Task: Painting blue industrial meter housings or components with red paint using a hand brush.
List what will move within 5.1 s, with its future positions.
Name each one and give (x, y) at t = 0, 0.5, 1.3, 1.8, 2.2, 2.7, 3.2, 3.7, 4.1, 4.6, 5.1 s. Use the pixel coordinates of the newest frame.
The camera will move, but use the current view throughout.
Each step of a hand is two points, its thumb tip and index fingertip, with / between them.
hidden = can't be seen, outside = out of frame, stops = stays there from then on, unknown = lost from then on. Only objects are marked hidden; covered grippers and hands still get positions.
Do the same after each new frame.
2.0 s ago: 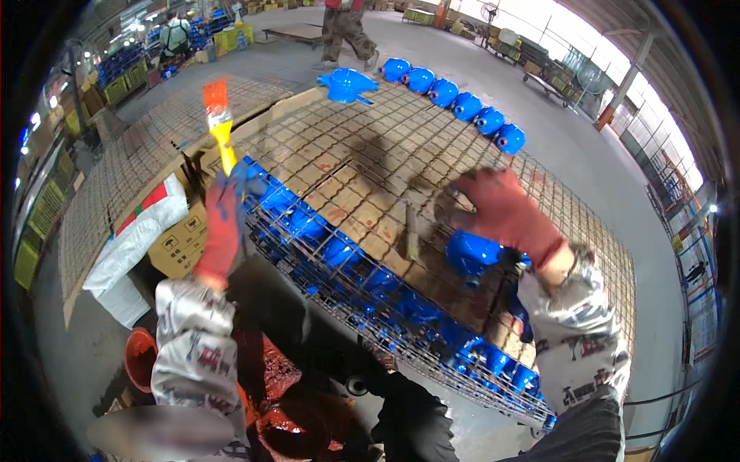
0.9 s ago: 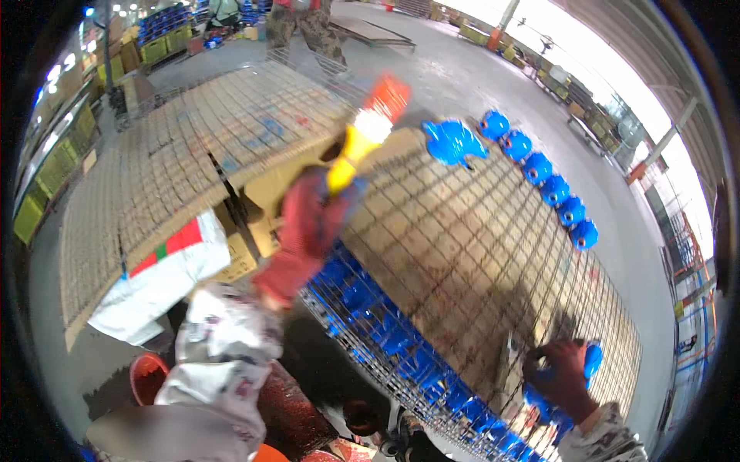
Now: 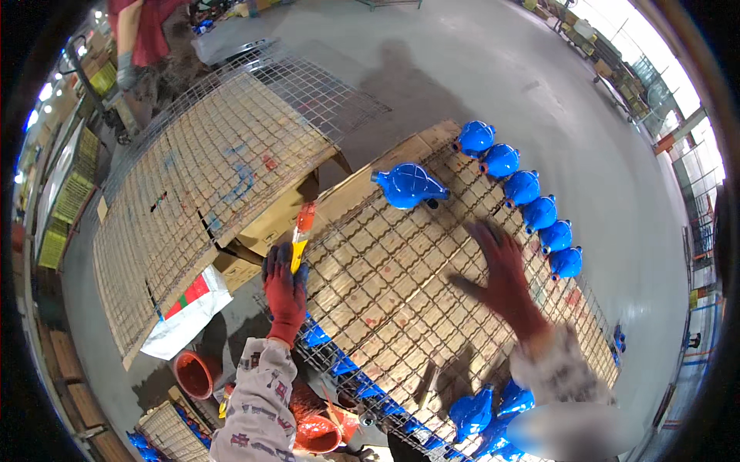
yellow-handled paint brush: (301, 240) (283, 238) (267, 233) (267, 232) (264, 230) (276, 237) (308, 240) (290, 241) (292, 245) (293, 244) (295, 228)
blue meter housing: (409, 186) (396, 324) (416, 404) stops
blue meter housing: (475, 137) (475, 137) (475, 137) (475, 137) (475, 137) (475, 137) (475, 137) (475, 137) (475, 137) (471, 151) (453, 304)
blue meter housing: (501, 161) (501, 161) (501, 161) (501, 161) (501, 161) (501, 161) (501, 161) (501, 161) (501, 161) (503, 167) (490, 304)
blue meter housing: (521, 187) (521, 187) (521, 187) (521, 187) (521, 187) (521, 187) (499, 213) (350, 315) (356, 315) stops
blue meter housing: (539, 213) (539, 213) (539, 213) (484, 309) (461, 364) stops
blue meter housing: (556, 236) (556, 236) (556, 236) (513, 320) (491, 375) stops
blue meter housing: (565, 262) (565, 262) (565, 262) (565, 262) (565, 262) (565, 262) (528, 247) (404, 331) stops
left hand: (303, 269)/(287, 246) (286, 265)/(271, 245) (271, 266)/(259, 248) (270, 264)/(257, 246) (268, 261)/(256, 244) (278, 266)/(266, 247) (306, 270)/(290, 247) (290, 269)/(283, 249) (294, 272)/(282, 252) (287, 274)/(281, 254) (291, 262)/(285, 241)
right hand: (453, 277)/(472, 224) (401, 343)/(388, 314) (515, 249)/(528, 217) (475, 370)/(471, 344) (537, 316)/(541, 291) (520, 245)/(535, 216) (487, 241)/(484, 232) (350, 380)/(331, 353) (463, 184)/(472, 146) (468, 183)/(470, 165) (451, 352)/(451, 331)

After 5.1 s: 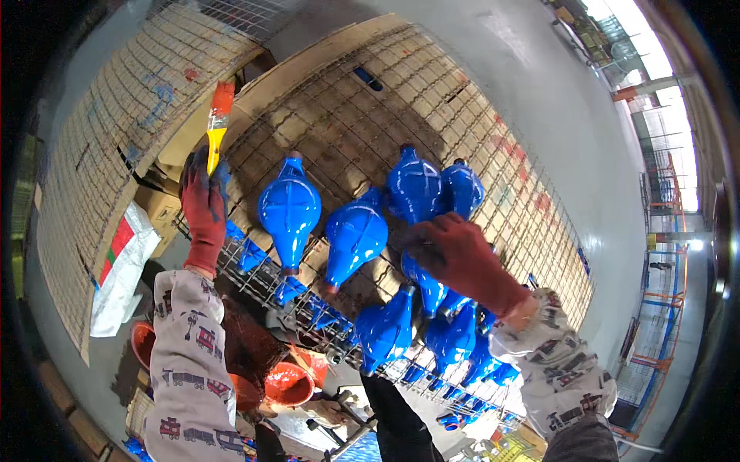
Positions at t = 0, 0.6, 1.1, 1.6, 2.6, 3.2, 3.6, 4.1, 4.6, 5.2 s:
yellow-handled paint brush: (216, 131) (224, 432) (226, 409) (191, 430) outside outside outside outside outside (288, 428)
blue meter housing: (415, 188) hidden hidden (407, 201) stops
blue meter housing: (460, 191) hidden hidden hidden outside outside outside outside outside outside
left hand: (214, 172)/(205, 148) (234, 443)/(239, 429) (239, 428)/(250, 424) (213, 442)/(224, 441) outside outside outside outside outside/(304, 461) outside
right hand: (420, 255)/(416, 228) (456, 211)/(453, 196) (495, 172)/(493, 157) (501, 197)/(495, 189) outside outside outside outside outside (291, 426)/(277, 429)

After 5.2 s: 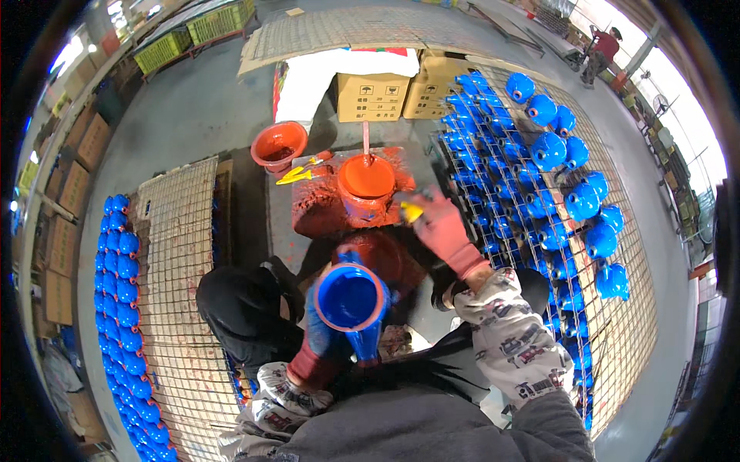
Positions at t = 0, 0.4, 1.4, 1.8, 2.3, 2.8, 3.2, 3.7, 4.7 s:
yellow-handled paint brush: (409, 211) (402, 182) (432, 144) (444, 145) (459, 160) (419, 203) (415, 172) (435, 145) (414, 176)
blue meter housing: (350, 300) (222, 164) (306, 167) (373, 219) (381, 215) (349, 184) (330, 198) (345, 214) (355, 214)
left hand: (317, 276)/(358, 270) (171, 180)/(229, 135) (279, 170)/(312, 170) (373, 226)/(355, 181) (387, 257)/(375, 183) (345, 191)/(335, 176) (286, 182)/(348, 179) (336, 206)/(342, 191) (355, 219)/(348, 198)
right hand: (411, 217)/(402, 199) (397, 186)/(395, 180) (450, 138)/(433, 137) (431, 138)/(425, 137) (428, 175)/(436, 155) (397, 230)/(398, 195) (412, 192)/(408, 162) (436, 138)/(420, 136) (397, 178)/(401, 153)

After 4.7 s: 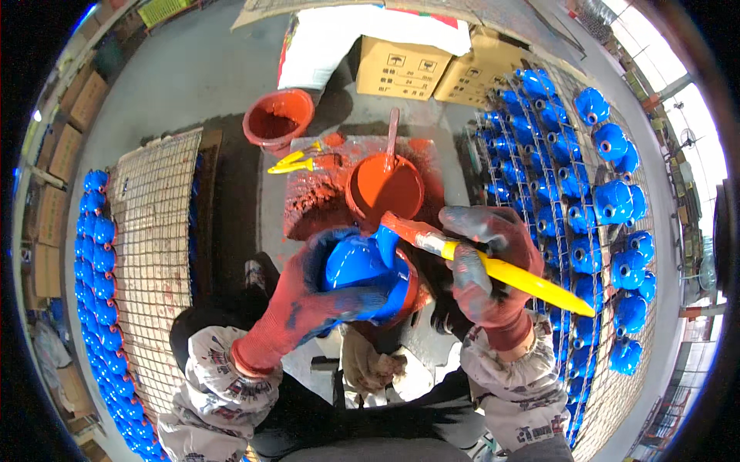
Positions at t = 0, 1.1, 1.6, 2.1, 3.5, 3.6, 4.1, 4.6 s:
yellow-handled paint brush: (476, 260) (491, 189) (432, 210) (460, 276) (504, 240) (489, 253) (481, 241) (402, 301)
blue meter housing: (368, 277) (345, 274) (376, 307) (364, 267) (347, 278) (348, 272) (325, 199) (302, 166)
left hand: (368, 298)/(360, 240) (303, 228)/(339, 222) (371, 336)/(377, 272) (379, 301)/(356, 244) (288, 220)/(356, 227) (294, 219)/(349, 219) (254, 179)/(331, 160) (276, 161)/(296, 147)
right hand: (446, 250)/(466, 215) (496, 179)/(476, 165) (408, 220)/(425, 224) (416, 274)/(422, 251) (531, 246)/(515, 214) (486, 253)/(502, 222) (498, 240)/(492, 221) (385, 318)/(391, 283)

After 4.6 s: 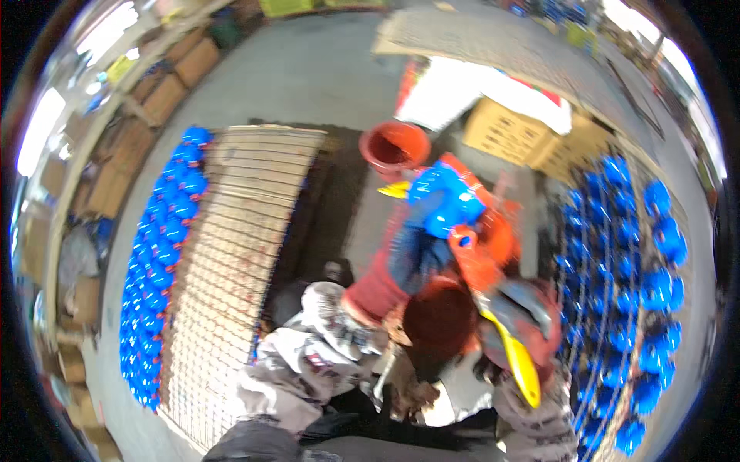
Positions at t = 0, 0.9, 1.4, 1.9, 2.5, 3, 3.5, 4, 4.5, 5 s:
yellow-handled paint brush: (495, 318) (420, 226) (413, 204) (562, 205) (653, 203) (657, 252) (524, 270) (508, 263) (540, 267) (583, 263)
blue meter housing: (449, 199) (209, 161) (208, 164) hidden hidden hidden hidden hidden hidden hidden
blue meter housing: (657, 199) (657, 199) (657, 199) (657, 199) (656, 198) (590, 204) (411, 165) (396, 173) (434, 200) (491, 252)
left hand: (433, 189)/(445, 182) (216, 167)/(197, 147) (210, 171)/(197, 154) unknown
right hand: (478, 329)/(491, 303) (419, 206)/(419, 194) (411, 214)/(411, 192) (546, 227)/(542, 193) (645, 215)/(646, 198) (655, 238)/(647, 214) (516, 279)/(525, 248) (504, 268)/(507, 256) (539, 270)/(538, 261) (592, 258)/(578, 247)

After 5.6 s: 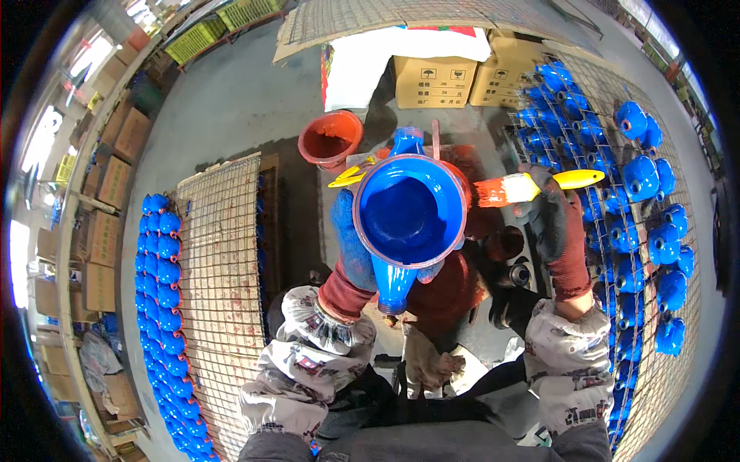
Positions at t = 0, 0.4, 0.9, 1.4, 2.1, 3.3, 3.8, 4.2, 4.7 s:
yellow-handled paint brush: (535, 185) (531, 188) (514, 190) (544, 182) (540, 200) (534, 237) (512, 201) (504, 213) (526, 230)
blue meter housing: (407, 217) (414, 219) (386, 194) (414, 206) (504, 278) (402, 230) (467, 266) (465, 269) (451, 257)
left hand: (335, 181)/(416, 175) (327, 181)/(413, 175) (323, 170)/(414, 155) (381, 224)/(403, 198) (452, 314)/(448, 253) (344, 213)/(439, 220) (441, 318)/(435, 240) (431, 315)/(441, 241) (429, 276)/(432, 239)
right hand: (542, 176)/(526, 170) (537, 177)/(522, 176) (519, 187)/(511, 179) (555, 174)/(528, 164) (523, 199)/(517, 202) (547, 248)/(531, 217) (503, 188)/(496, 196) (482, 228)/(485, 213) (520, 223)/(523, 204)

